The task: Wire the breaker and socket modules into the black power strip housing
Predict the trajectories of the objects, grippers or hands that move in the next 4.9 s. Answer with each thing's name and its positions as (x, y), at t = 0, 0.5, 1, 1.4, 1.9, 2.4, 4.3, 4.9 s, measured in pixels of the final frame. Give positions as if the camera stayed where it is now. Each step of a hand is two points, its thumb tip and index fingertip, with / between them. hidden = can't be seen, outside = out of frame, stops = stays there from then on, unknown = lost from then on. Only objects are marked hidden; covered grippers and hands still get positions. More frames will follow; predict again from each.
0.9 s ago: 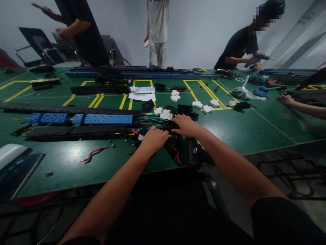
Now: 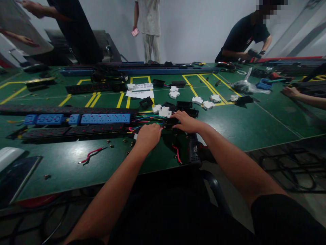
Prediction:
black cordless drill: (194, 151) (194, 151) (194, 151) (194, 151) (194, 151) (194, 151) (225, 164) (224, 164)
left hand: (162, 128)/(158, 130) (162, 127)/(160, 130) (161, 128)/(161, 130) (161, 126)/(161, 130) (162, 128)/(161, 131) (173, 136)/(173, 137) (159, 146)/(158, 144) (158, 149)/(157, 146)
right hand: (174, 127)/(169, 118) (176, 126)/(171, 117) (178, 124)/(170, 115) (179, 124)/(169, 114) (179, 124)/(169, 114) (180, 123)/(174, 113) (214, 178)/(206, 168) unknown

